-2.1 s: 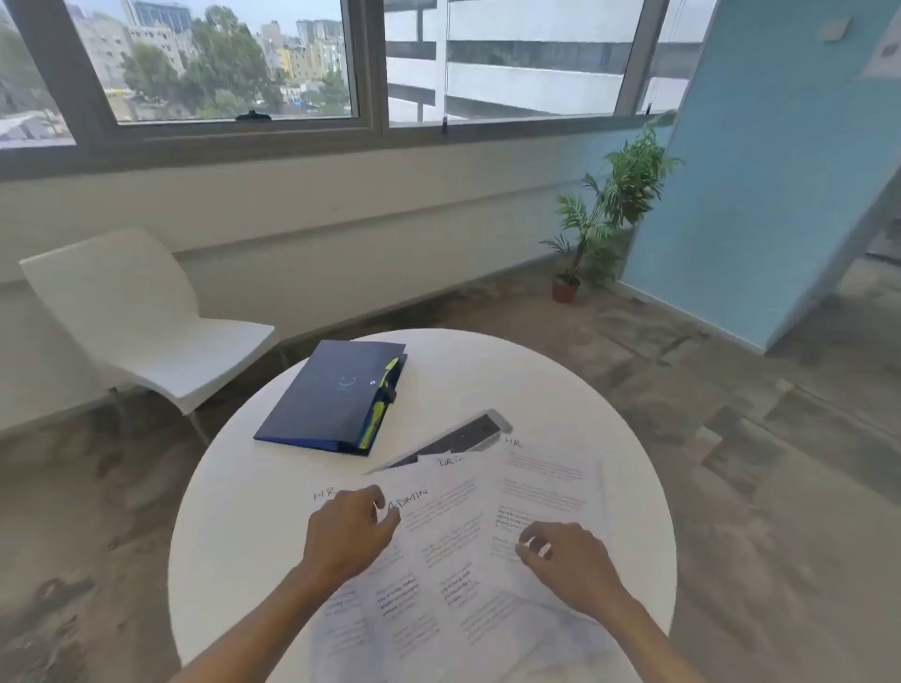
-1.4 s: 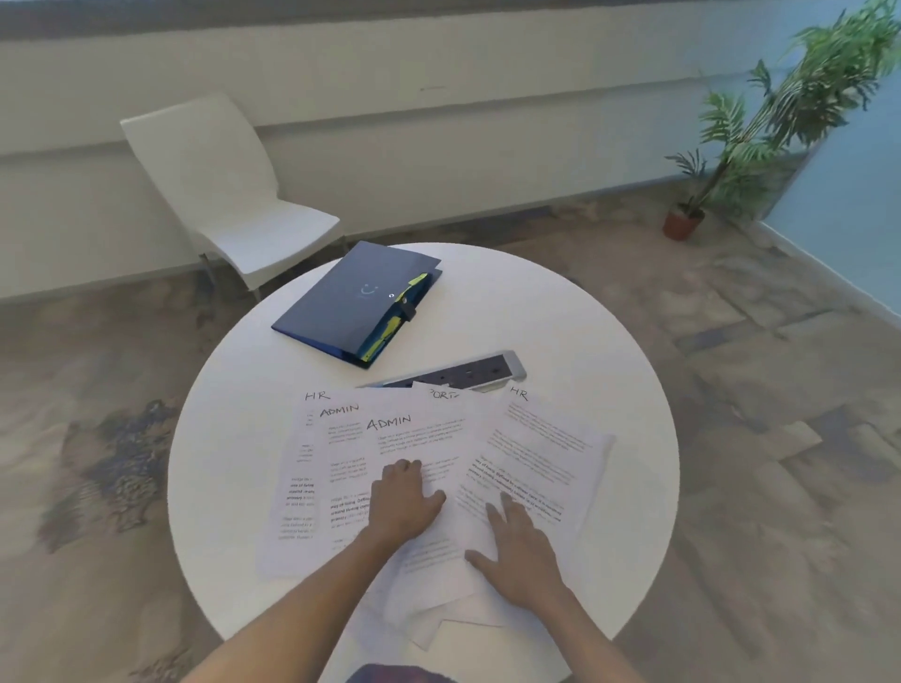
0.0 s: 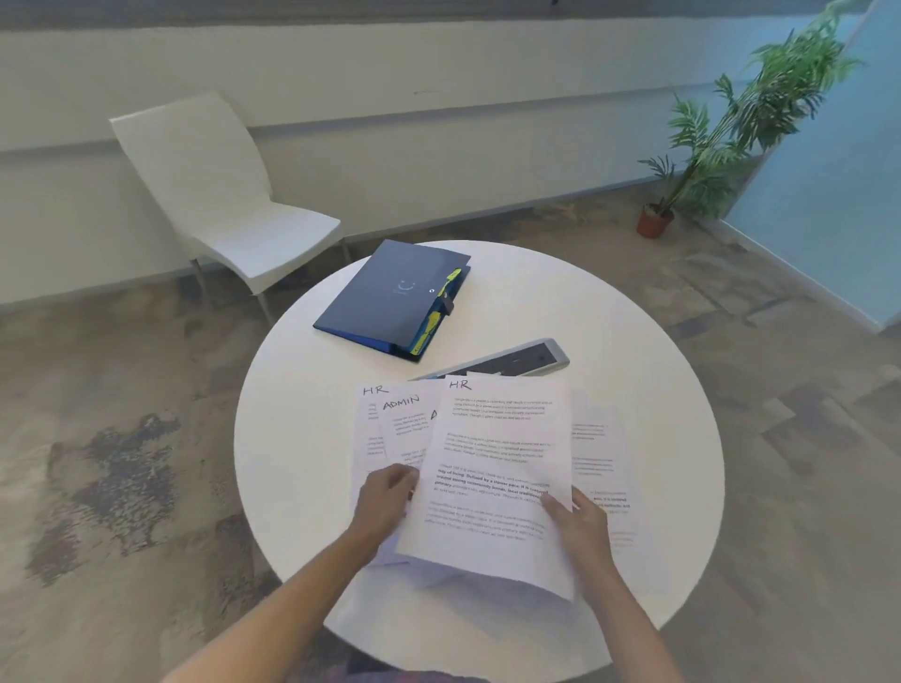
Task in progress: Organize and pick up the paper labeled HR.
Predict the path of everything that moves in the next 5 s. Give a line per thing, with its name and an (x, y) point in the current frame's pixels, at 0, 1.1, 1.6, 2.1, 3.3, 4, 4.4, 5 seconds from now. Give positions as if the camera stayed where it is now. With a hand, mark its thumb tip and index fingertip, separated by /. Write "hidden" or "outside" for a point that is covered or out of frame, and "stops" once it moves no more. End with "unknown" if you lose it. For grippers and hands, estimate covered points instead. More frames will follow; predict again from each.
paper sheet labeled HR: (496, 476) (513, 480) (435, 458) (396, 451) (513, 466) (524, 473) (530, 471) (515, 471)
paper sheet labeled HR: (370, 451) (366, 442) (323, 417) (368, 315) hidden hidden hidden hidden
left hand: (406, 477)/(416, 480) (310, 448)/(323, 446) (269, 441)/(283, 434) (305, 455)/(323, 457) (483, 460)/(483, 439) (494, 468)/(495, 443) (495, 471)/(496, 450) (480, 446)/(479, 444)
right hand: (546, 502)/(543, 488) (568, 499)/(563, 483) (488, 474)/(480, 463) (458, 470)/(466, 448) (555, 457)/(560, 447) (563, 465)/(571, 450) (561, 475)/(568, 462) (558, 476)/(554, 475)

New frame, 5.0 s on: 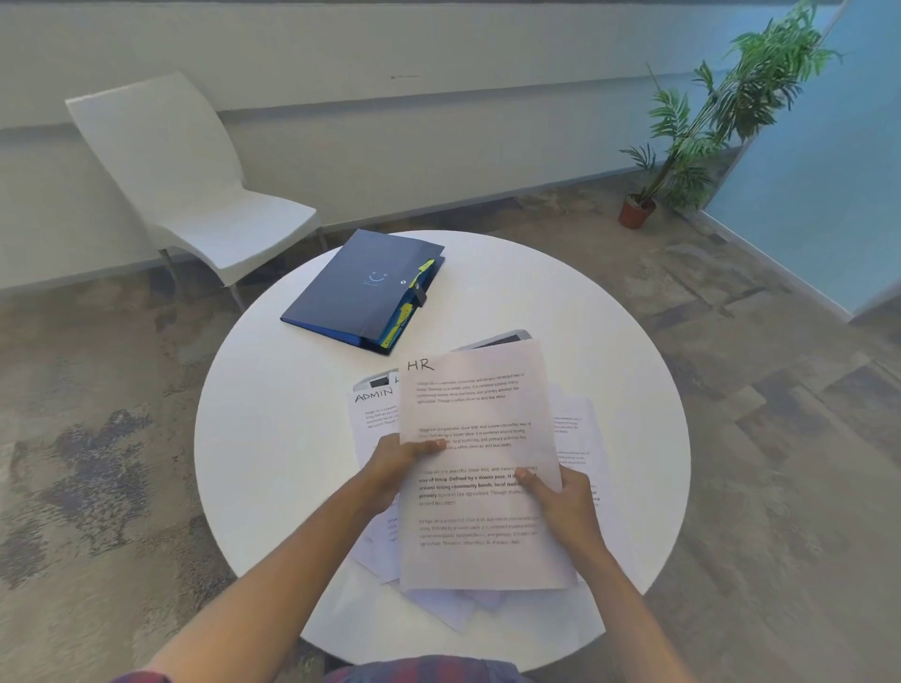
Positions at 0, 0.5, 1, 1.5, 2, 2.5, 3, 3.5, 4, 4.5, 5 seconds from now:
paper sheet labeled HR: (479, 465) (528, 440) (529, 417) (535, 412) (539, 382) (464, 304) (457, 305) (472, 381) (465, 414) (477, 443) (482, 443)
paper sheet labeled HR: (394, 380) (413, 365) (431, 341) (443, 310) (385, 293) (321, 279) (316, 352) (365, 332) hidden hidden hidden
left hand: (444, 441)/(444, 438) (393, 390)/(385, 390) (407, 363)/(407, 365) (418, 312)/(416, 313) (364, 212)/(366, 213) (343, 146)/(341, 139) (345, 171)/(388, 189) (416, 359)/(420, 341) (410, 401)/(413, 381) (444, 419)/(445, 395) (448, 423)/(453, 398)
right hand: (521, 469)/(518, 469) (565, 445)/(565, 442) (562, 426)/(562, 424) (570, 419)/(568, 414) (575, 394)/(571, 390) (513, 320)/(500, 313) (510, 332)/(499, 329) (532, 374)/(572, 351) (503, 399)/(502, 392) (513, 422)/(523, 408) (522, 435)/(529, 423)

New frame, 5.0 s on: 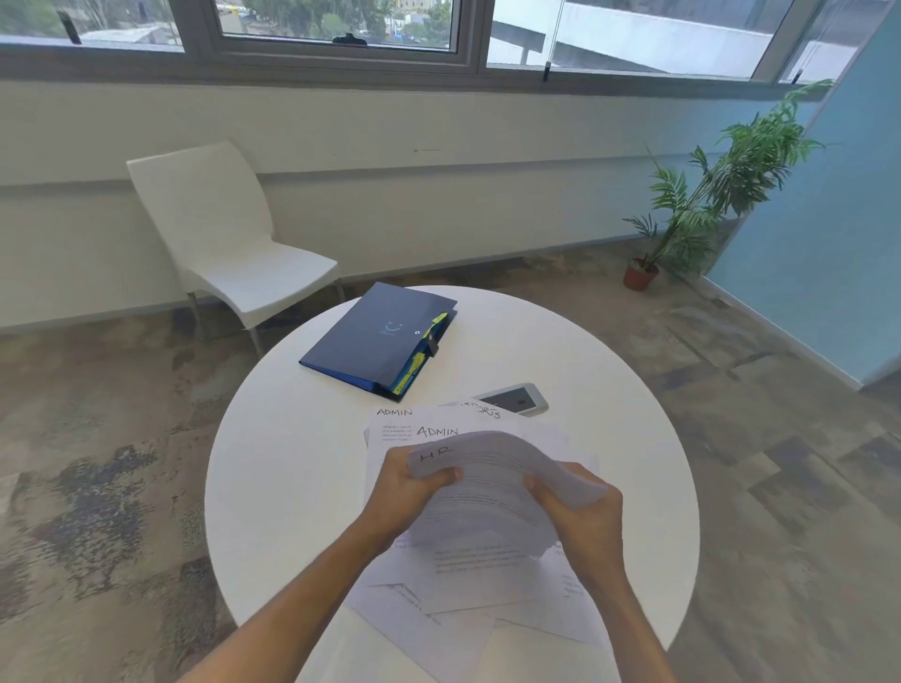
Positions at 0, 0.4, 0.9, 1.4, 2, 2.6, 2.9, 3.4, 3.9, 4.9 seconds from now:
paper sheet labeled HR: (490, 490) (495, 488) (495, 483) (490, 483) (508, 464) (490, 488) (482, 482) (472, 483) stops
paper sheet labeled HR: hidden hidden hidden hidden (434, 398) (412, 407) (478, 351) (471, 393) hidden hidden
left hand: (457, 468)/(463, 444) (456, 470)/(459, 445) (461, 446)/(461, 440) (429, 436)/(441, 427) (413, 414)/(422, 404) (434, 438)/(436, 424) (425, 461)/(437, 440) (442, 454)/(445, 436) (438, 461)/(440, 440) (430, 496)/(437, 484)
right hand: (529, 484)/(535, 472) (527, 490)/(537, 470) (522, 489)/(532, 478) (530, 470)/(528, 468) (551, 466)/(540, 460) (530, 480)/(527, 469) (513, 468)/(517, 455) (511, 468)/(521, 453) (510, 478)/(517, 466) (507, 484)/(508, 480)

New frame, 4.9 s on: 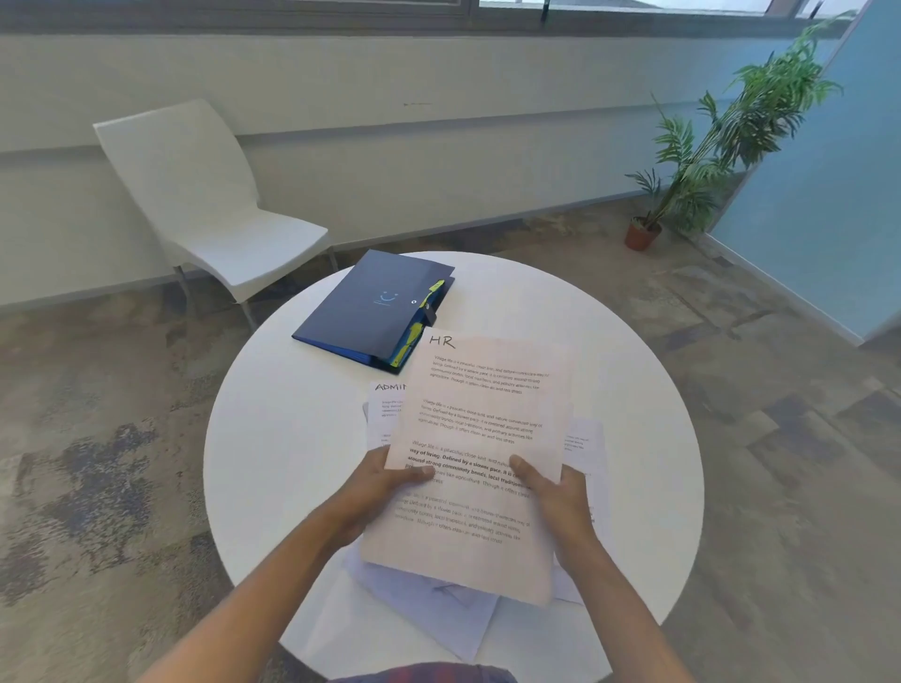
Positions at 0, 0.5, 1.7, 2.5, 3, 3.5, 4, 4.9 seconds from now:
paper sheet labeled HR: (474, 462) (525, 479) (597, 485) (580, 497) (570, 488) (567, 485) (612, 487) (640, 485)
paper sheet labeled ADMIN: (482, 545) (482, 545) (503, 488) (504, 505) (504, 505) (504, 505) (504, 505) (535, 512)
paper sheet labeled ADMIN: (386, 423) (396, 456) (442, 471) (456, 499) (456, 499) (456, 499) (459, 508) (463, 516)
paper sheet labeled ADMIN: hidden hidden (389, 509) (414, 511) (392, 471) (375, 481) (393, 448) (393, 448)
left hand: (432, 473)/(439, 460) (414, 462)/(407, 474) (432, 484)/(437, 477) (407, 486)/(398, 483) (338, 484)/(338, 476) (339, 483)/(313, 450) (462, 412)/(448, 392) (495, 449)/(497, 422)
right hand: (512, 458)/(513, 453) (564, 489)/(564, 480) (635, 498)/(633, 489) (616, 507)/(617, 502) (604, 499)/(603, 492) (602, 500)/(601, 494) (644, 499)/(645, 493) (669, 504)/(669, 501)

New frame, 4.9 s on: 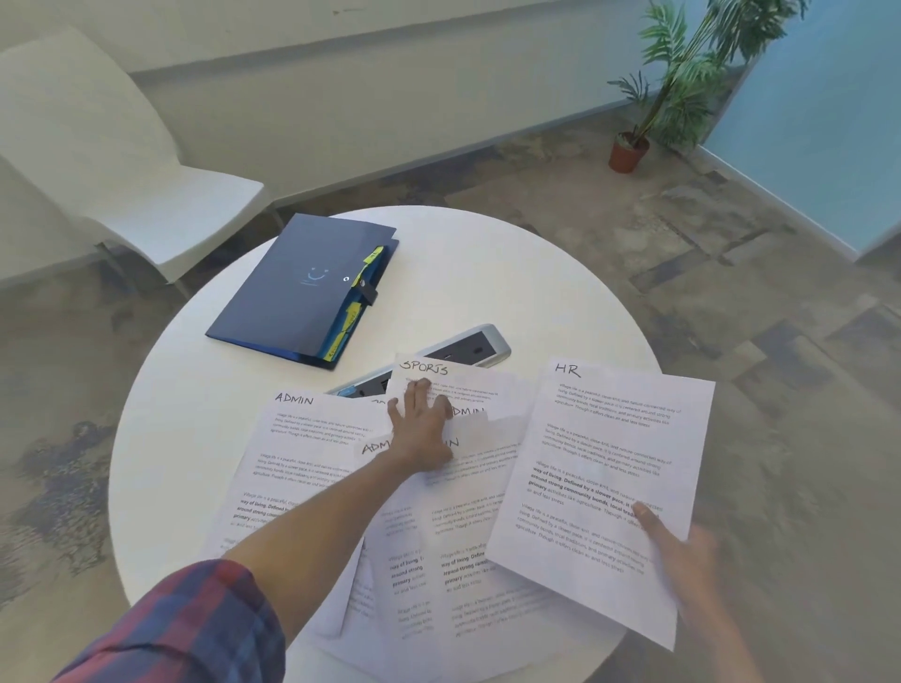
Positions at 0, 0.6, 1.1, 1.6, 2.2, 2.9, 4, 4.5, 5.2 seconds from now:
paper sheet labeled HR: (605, 486) (589, 476) (576, 470) (566, 461) (562, 455) (548, 456) (538, 452) (548, 425) (462, 307)
paper sheet labeled HR: hidden hidden hidden hidden hidden (403, 385) (410, 348) (393, 309) (308, 339)
paper sheet labeled ADMIN: (479, 542) (484, 563) stops
paper sheet labeled SPORTS: (458, 386) (458, 386) (446, 389) (441, 388) (440, 398) (450, 398) (448, 364) (440, 368) hidden
left hand: (445, 450)/(447, 418) (446, 440)/(449, 409) (394, 384)/(375, 368) (405, 406)/(388, 369) (423, 419)/(427, 418) (402, 393)/(397, 379) (400, 329)/(408, 327) (360, 225)/(372, 230) (300, 105)/(332, 87)
right hand: (637, 508)/(636, 504) (619, 497)/(620, 489) (607, 490)/(611, 480) (599, 478)/(601, 469) (593, 473)/(594, 465) (583, 473)/(584, 465) (577, 468)/(576, 458) (583, 447)/(579, 435) (512, 344)/(499, 337)

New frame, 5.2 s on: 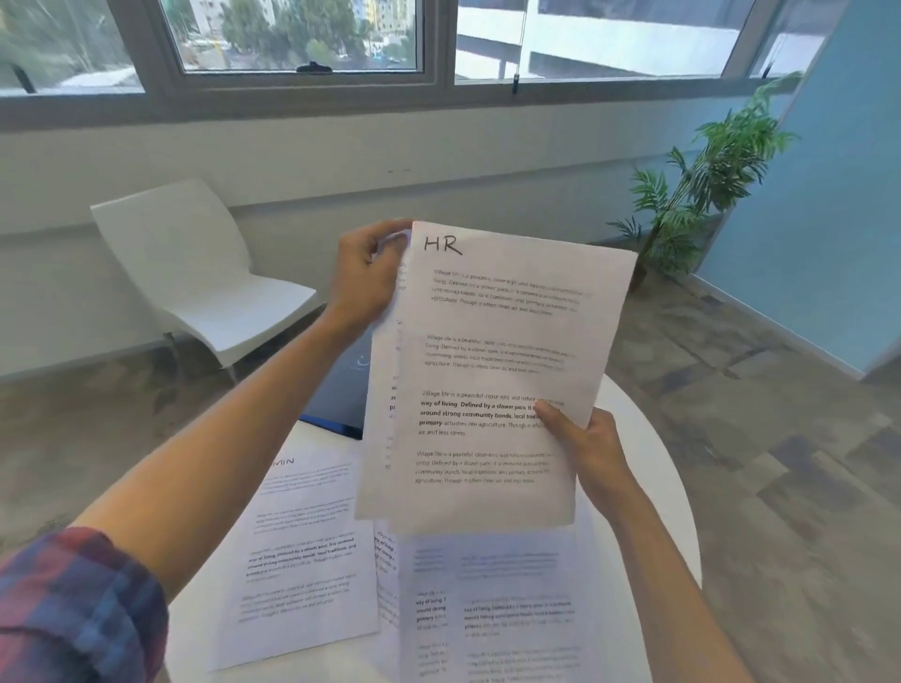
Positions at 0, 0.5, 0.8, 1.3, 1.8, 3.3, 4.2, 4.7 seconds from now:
paper sheet labeled HR: (500, 377) (486, 390) (472, 419) (453, 463) (453, 474) (460, 519) (439, 458) (462, 473)
paper sheet labeled HR: (384, 394) (369, 410) (372, 439) hidden hidden hidden hidden hidden
left hand: (404, 240)/(425, 231) (390, 290)/(415, 292) (413, 420)/(420, 401) (413, 463)/(422, 439) (416, 479)/(419, 463) (432, 490)/(431, 465) (381, 456)/(377, 436) (383, 486)/(384, 465)
right hand: (539, 406)/(528, 402) (530, 413)/(521, 411) (523, 429)/(535, 417) (505, 449)/(500, 436) (490, 468)/(488, 462) (495, 498)/(500, 490) (504, 503)/(508, 489) (529, 507)/(532, 501)

